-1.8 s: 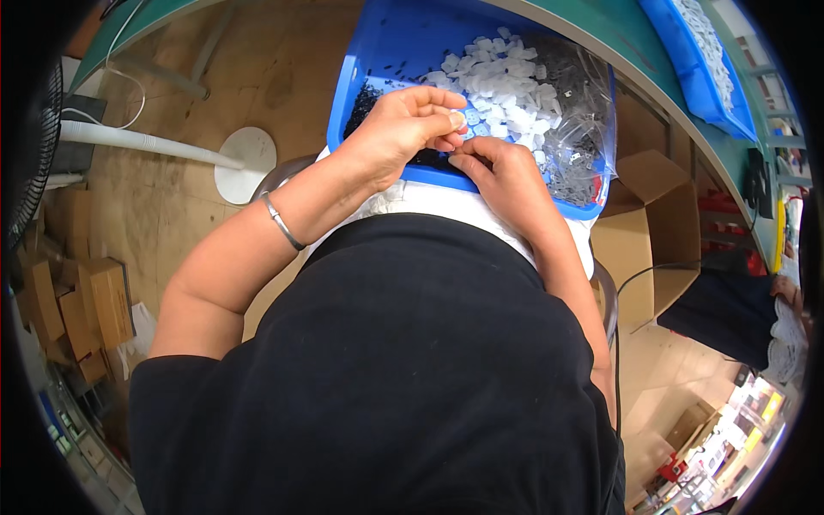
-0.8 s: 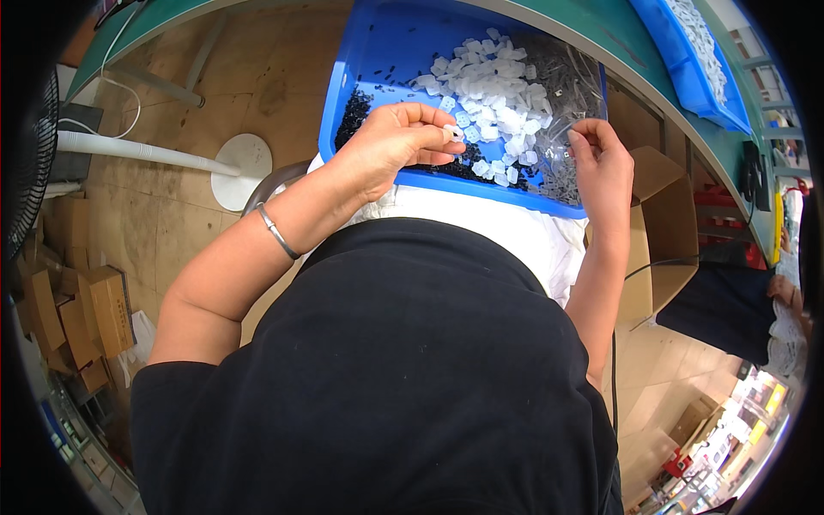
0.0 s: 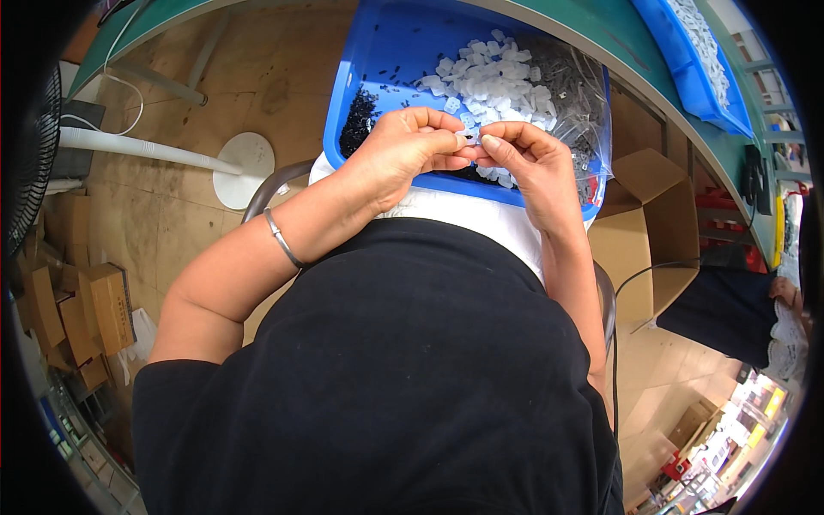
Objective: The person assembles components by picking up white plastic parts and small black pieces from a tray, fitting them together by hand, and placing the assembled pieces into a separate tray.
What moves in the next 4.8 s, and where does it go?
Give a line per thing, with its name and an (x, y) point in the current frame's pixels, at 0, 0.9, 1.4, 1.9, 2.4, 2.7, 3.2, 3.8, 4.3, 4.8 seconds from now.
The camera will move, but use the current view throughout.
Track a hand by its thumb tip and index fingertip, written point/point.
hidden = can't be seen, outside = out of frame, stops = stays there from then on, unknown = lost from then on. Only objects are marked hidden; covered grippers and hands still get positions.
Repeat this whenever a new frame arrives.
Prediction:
left hand: (463, 134)/(460, 130) (467, 141)/(464, 128) (461, 133)/(460, 126) (462, 133)/(463, 125) (445, 117)/(457, 102) (436, 119)/(444, 107) (448, 124)/(444, 121) (458, 134)/(462, 119) (458, 126)/(460, 115) (451, 110)/(450, 104)
right hand: (490, 139)/(484, 134) (482, 138)/(480, 124) (481, 139)/(481, 120) (482, 141)/(484, 122) (723, 66)/(725, 58) (549, 107)/(544, 90) (469, 166)/(469, 162) (476, 128)/(473, 132) (470, 135)/(474, 128) (532, 123)/(529, 110)

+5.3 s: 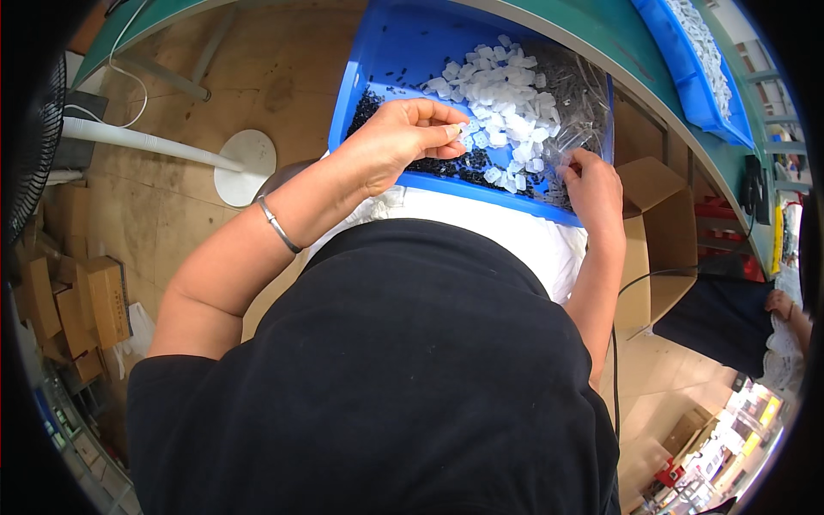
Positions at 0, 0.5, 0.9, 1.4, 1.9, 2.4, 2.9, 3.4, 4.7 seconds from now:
small white plastic part: (462, 130) (457, 137) (465, 143) (469, 142) (468, 139) (471, 134) (480, 136) (481, 139) (495, 128)
left hand: (462, 126)/(464, 124) (456, 134)/(459, 128) (463, 142)/(467, 134) (466, 145)/(472, 133) (468, 142)/(470, 131) (467, 130)/(465, 131) (474, 138)/(472, 138) (477, 142)/(477, 142) (472, 123)/(475, 126)
right hand: (566, 170)/(570, 165) (579, 161)/(580, 162) (510, 146)/(507, 137) (492, 148)/(488, 138) (494, 139)/(488, 139) (487, 140)/(482, 141) (493, 136)/(487, 138) (493, 134)/(490, 134) (522, 121)/(516, 123)

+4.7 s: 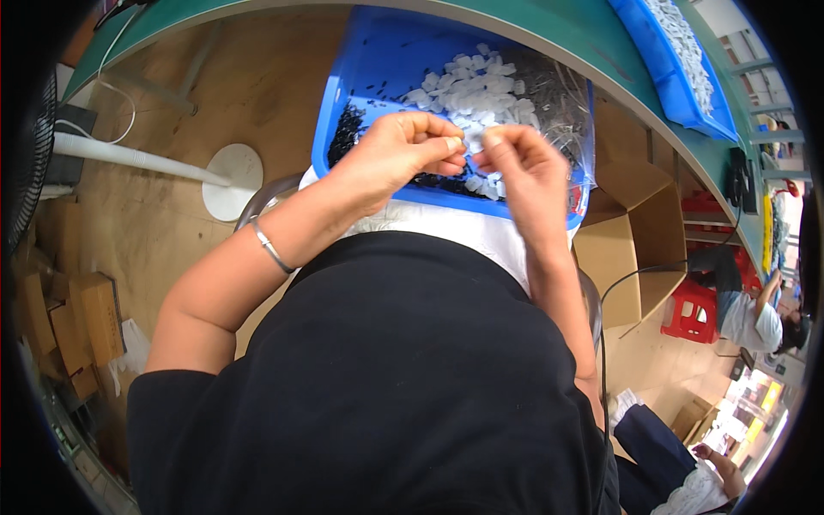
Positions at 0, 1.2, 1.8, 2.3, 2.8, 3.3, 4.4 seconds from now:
small white plastic part: hidden (420, 110) (445, 146) (444, 148) (445, 143) (453, 152) (448, 153)
left hand: (452, 134)/(456, 136) (415, 114)/(414, 108) (439, 149)/(444, 136) (439, 149)/(446, 135) (447, 139)/(446, 137) (451, 152)/(453, 148) (448, 146)/(452, 144)
right hand: (502, 130)/(496, 131) (435, 163)/(436, 162) (463, 149)/(460, 147) (462, 147)/(459, 144) (457, 151)/(453, 143) (461, 153)/(471, 146) (562, 157)/(566, 150)

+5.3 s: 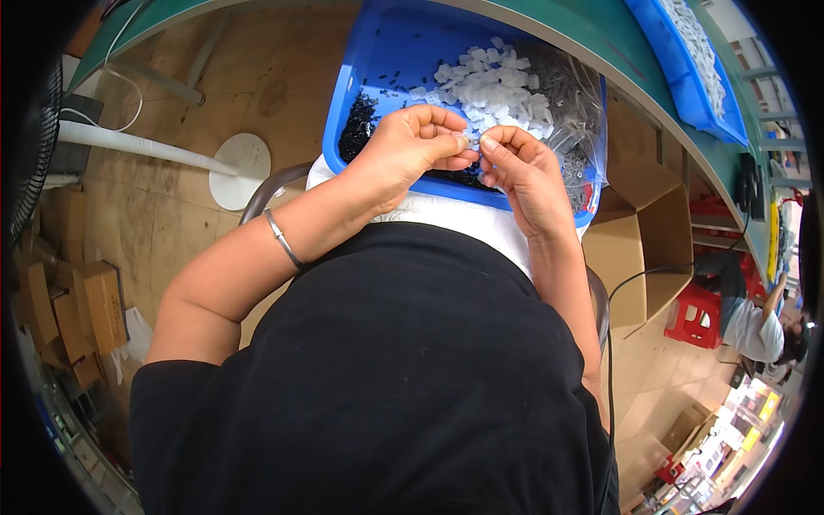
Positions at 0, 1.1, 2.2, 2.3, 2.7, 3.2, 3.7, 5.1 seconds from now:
small white plastic part: hidden hidden hidden hidden (432, 107) (457, 134) stops
left hand: (465, 135)/(463, 130) (465, 137)/(466, 127) (428, 107)/(436, 92) (426, 112)/(432, 99) (432, 115)/(429, 106) (451, 136)/(451, 123) (456, 136)/(461, 127) (466, 148)/(471, 130)
right hand: (488, 141)/(481, 142) (481, 139)/(476, 141) (644, 65)/(650, 52) (526, 122)/(523, 101) (445, 171)/(444, 167) (480, 136)/(472, 137) (479, 134)/(473, 134) (556, 139)/(547, 133)

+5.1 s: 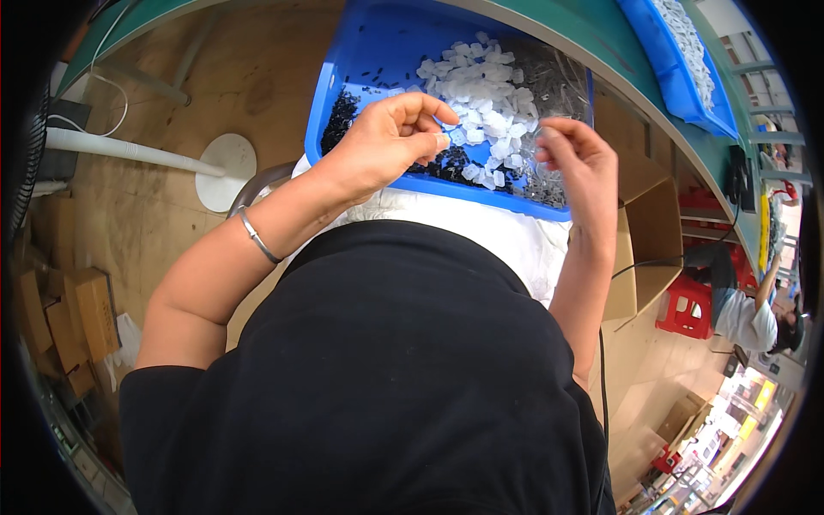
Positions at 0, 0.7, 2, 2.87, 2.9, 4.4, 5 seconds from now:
small white plastic part: (445, 135) (439, 152) (452, 142) (454, 144) (455, 142) hidden hidden
left hand: (451, 143)/(457, 125) (445, 150)/(445, 139) (450, 143)/(455, 131) (452, 147)/(455, 128) (451, 147)/(455, 128) (398, 107)/(406, 97) (381, 97)/(382, 90)
right hand: (543, 134)/(534, 128) (555, 152)/(558, 151) (475, 139)/(471, 131) (464, 146)/(462, 140) (463, 146)/(460, 140) (450, 150)/(446, 135) (410, 157)/(411, 153)

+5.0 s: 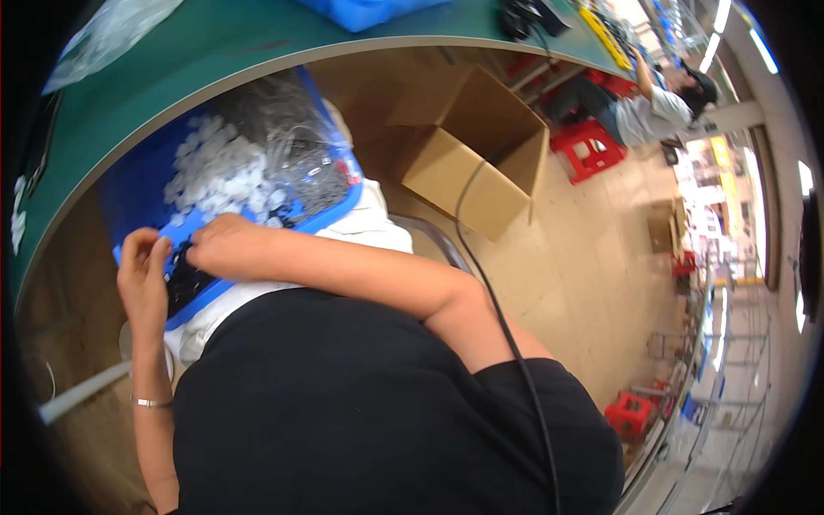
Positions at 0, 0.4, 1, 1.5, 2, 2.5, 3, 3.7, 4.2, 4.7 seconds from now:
left hand: (160, 241)/(158, 235) (161, 247)/(160, 238) (166, 247)/(165, 240) (196, 239)/(200, 228) (200, 237)/(205, 228) (200, 232)/(203, 234) (204, 232)/(211, 229) (196, 231)/(193, 222) (210, 236)/(211, 233) (203, 234)/(206, 222)
right hand: (211, 263)/(211, 259) (211, 273)/(213, 267) (212, 270)/(210, 263) (217, 220)/(218, 221) (214, 226)/(215, 230) (211, 226)/(212, 227) (208, 223)/(209, 221) (262, 159)/(258, 151) (306, 162)/(310, 159) (244, 191)/(241, 187)

